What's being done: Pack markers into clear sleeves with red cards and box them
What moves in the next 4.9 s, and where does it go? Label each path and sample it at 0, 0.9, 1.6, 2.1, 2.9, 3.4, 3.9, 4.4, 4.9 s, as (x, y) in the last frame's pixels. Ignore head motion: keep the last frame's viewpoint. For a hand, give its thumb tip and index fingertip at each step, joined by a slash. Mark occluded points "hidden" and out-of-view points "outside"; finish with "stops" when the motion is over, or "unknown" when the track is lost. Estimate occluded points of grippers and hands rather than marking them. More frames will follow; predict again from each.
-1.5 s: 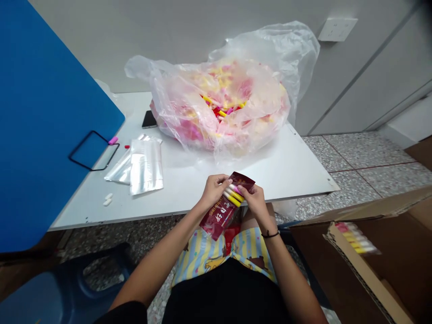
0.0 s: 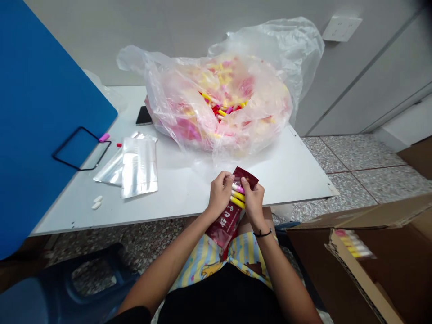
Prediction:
clear sleeve with red card and markers: (232, 209) (201, 194) (204, 195) stops
yellow marker with white cap: hidden hidden (246, 125) (247, 169) (253, 172) (249, 176) (235, 183) (231, 185) (228, 187)
yellow marker with white cap: hidden hidden (236, 142) (224, 219) stops
left hand: (234, 177)/(235, 181) (224, 203)/(228, 176) (233, 200)/(227, 172) (235, 198)/(229, 172) (234, 198)/(229, 172) (234, 198)/(230, 172) (234, 198)/(230, 172) (235, 199)/(230, 171) (233, 195)/(229, 172)
right hand: (243, 178)/(241, 182) (219, 113)/(214, 112) (241, 122)/(247, 116) (245, 166)/(251, 162) (251, 170)/(256, 167) (251, 174)/(257, 176) (238, 179)/(236, 169) (236, 176)/(230, 172) (231, 181)/(234, 167)

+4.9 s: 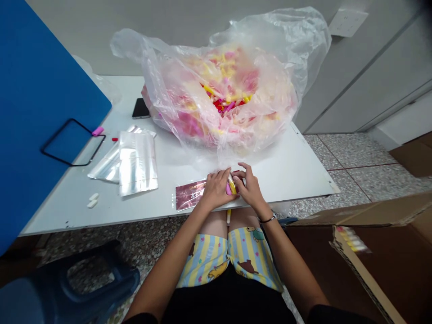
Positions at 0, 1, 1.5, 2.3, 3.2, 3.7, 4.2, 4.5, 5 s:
clear sleeve with red card and markers: (209, 192) (216, 204) (252, 229) (231, 187) (219, 192) stops
yellow marker with white cap: (232, 184) (237, 186) (237, 182) (237, 176) (240, 183) (244, 189) stops
yellow marker with white cap: (228, 216) (228, 216) (228, 217) (228, 219) (270, 203) (260, 183) (251, 189) stops
left hand: (236, 192)/(232, 169) (234, 172)/(240, 172) (235, 179)/(234, 180) (230, 160)/(233, 163) (244, 196)/(238, 170) (247, 203)/(246, 177) stops
right hand: (235, 178)/(238, 164) (238, 174)/(241, 173) (241, 177)/(241, 176) (234, 219)/(226, 212) (273, 205)/(268, 205) (265, 175)/(267, 168) (251, 179)/(250, 174) (250, 179)/(250, 174) (250, 182)/(251, 172)

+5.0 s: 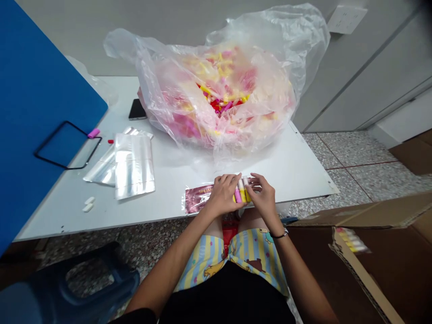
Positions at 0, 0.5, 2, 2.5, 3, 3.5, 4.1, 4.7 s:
clear sleeve with red card and markers: (219, 196) (216, 200) (243, 217) (247, 217) (248, 224) (251, 215) (252, 223) (251, 228)
yellow marker with white cap: (242, 191) (241, 191) (247, 207) (252, 208) (251, 215) (254, 213) (259, 212) (256, 222)
yellow marker with white cap: (247, 190) (245, 189) (247, 201) (252, 202) (249, 209) (252, 208) (260, 205) (255, 215)
left hand: (245, 203)/(243, 176) (246, 200)/(242, 175) (240, 192)/(242, 192) (247, 203)/(247, 205) (243, 202)/(241, 210) (249, 201)/(247, 213) (253, 199)/(250, 208) (253, 204)/(250, 214)
right hand: (248, 184)/(249, 174) (245, 184)/(245, 179) (257, 197)/(250, 194) (264, 199)/(269, 215) (254, 208)/(256, 219) (260, 207)/(262, 220) (268, 202)/(271, 216) (261, 209)/(272, 226)

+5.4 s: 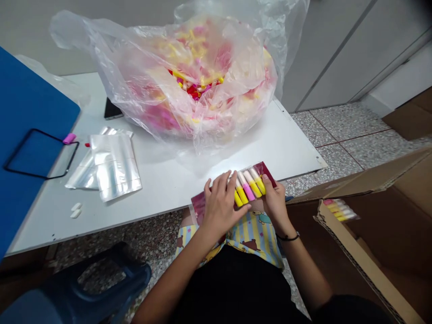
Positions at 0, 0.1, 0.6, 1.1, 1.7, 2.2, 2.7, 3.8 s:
clear sleeve with red card and markers: (233, 192) (228, 185) (216, 180) (213, 184) (214, 188) (213, 190) (213, 187) (229, 178)
yellow marker with white cap: (252, 184) (248, 179) (234, 177) (231, 177) (232, 180) (231, 182) (232, 182) (246, 171)
yellow marker with white cap: (258, 181) (255, 177) (240, 175) (236, 175) (237, 177) (236, 180) (237, 181) (251, 168)
left hand: (249, 204)/(238, 172) (242, 194)/(234, 166) (228, 188)/(225, 172) (227, 192)/(220, 172) (228, 195)/(221, 180) (228, 197)/(220, 175) (236, 192)/(228, 168) (164, 192)/(146, 180)
right hand: (263, 176)/(258, 185) (260, 173)/(253, 175) (242, 182)/(241, 176) (235, 170)/(239, 168) (237, 167)/(238, 166) (238, 172)/(241, 173) (241, 175)/(240, 179) (253, 158)/(256, 166)

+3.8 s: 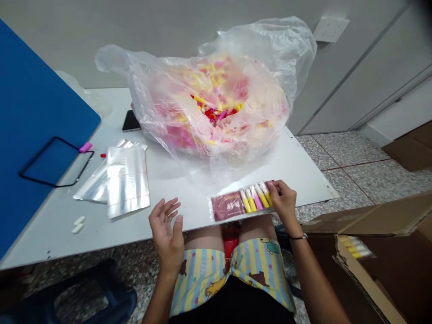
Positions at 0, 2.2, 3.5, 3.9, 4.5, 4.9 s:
clear sleeve with red card and markers: (243, 202) (258, 214) hidden hidden (274, 200) (234, 194)
yellow marker with white cap: (261, 196) (269, 213) hidden hidden (290, 196) (244, 191)
yellow marker with white cap: (267, 193) (281, 211) hidden hidden (305, 187) (249, 189)
left hand: (181, 215)/(164, 200) (230, 222)/(233, 213) (193, 221)/(225, 201) (206, 229)/(244, 210) (232, 221)/(213, 194) (217, 212)/(210, 194)
right hand: (269, 184)/(271, 191) (295, 209)/(283, 202) unknown

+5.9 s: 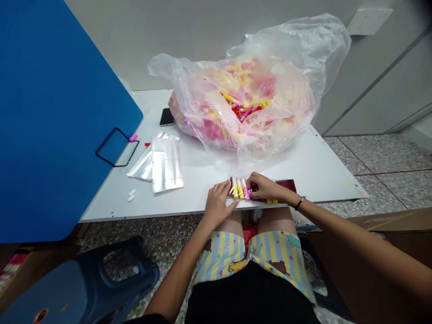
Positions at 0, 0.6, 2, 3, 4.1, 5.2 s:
clear sleeve with red card and markers: (260, 192) (260, 190) (265, 210) (278, 205) (280, 186) (275, 180)
yellow marker with white cap: hidden hidden (264, 212) (277, 207) (280, 190) (274, 180)
yellow marker with white cap: hidden hidden (264, 220) (277, 214) (281, 196) (274, 185)
left hand: (236, 199)/(232, 181) (236, 196)/(230, 178) (256, 189)/(254, 196) (272, 178)/(273, 185) (269, 191)/(273, 181) (270, 203)/(278, 195)
right hand: (250, 195)/(249, 190) (249, 192)/(249, 189) (265, 191)/(263, 186) (287, 179)/(279, 182) (298, 195)/(298, 186) (285, 206)/(279, 192)

